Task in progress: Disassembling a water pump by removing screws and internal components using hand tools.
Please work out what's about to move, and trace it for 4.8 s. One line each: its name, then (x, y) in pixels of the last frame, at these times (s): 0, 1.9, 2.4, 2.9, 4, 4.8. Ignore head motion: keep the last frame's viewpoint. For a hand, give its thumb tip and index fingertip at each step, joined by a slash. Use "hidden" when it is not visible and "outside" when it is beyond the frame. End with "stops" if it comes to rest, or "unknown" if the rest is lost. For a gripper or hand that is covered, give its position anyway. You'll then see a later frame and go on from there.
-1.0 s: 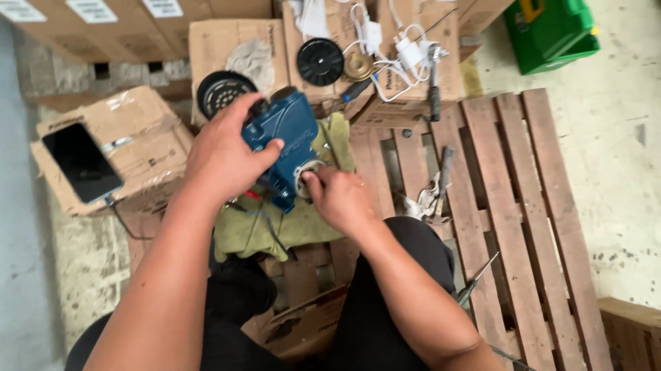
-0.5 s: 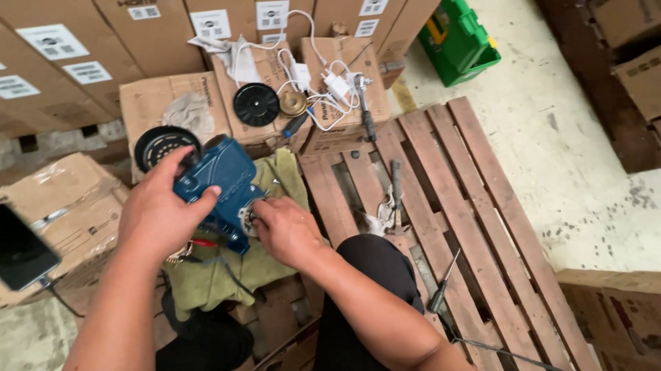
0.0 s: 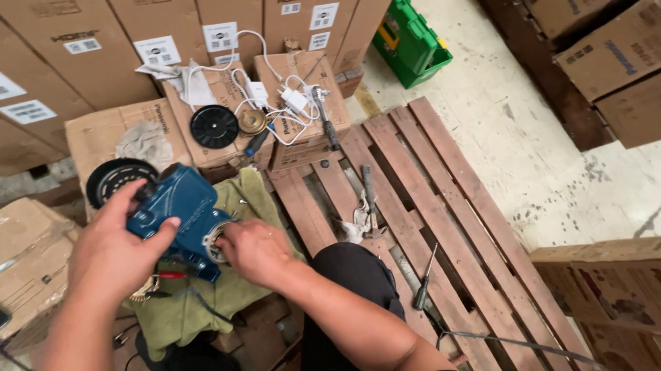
blue water pump: (184, 216) hidden hidden (175, 211) (207, 220) (199, 216)
right hand: (221, 241)/(235, 245) (213, 245)/(203, 227) (209, 203)/(209, 210) (221, 252)/(228, 246) (250, 254)/(249, 249) (253, 249)/(248, 245)

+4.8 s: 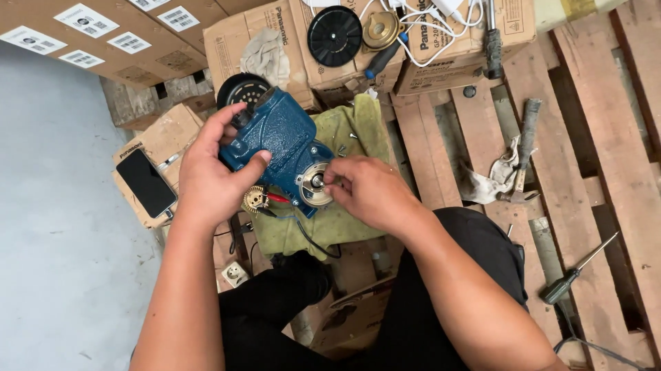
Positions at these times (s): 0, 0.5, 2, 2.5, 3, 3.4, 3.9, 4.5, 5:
blue water pump: (279, 146) (278, 146) hidden hidden hidden (318, 203) (304, 201) (317, 185) (283, 203)

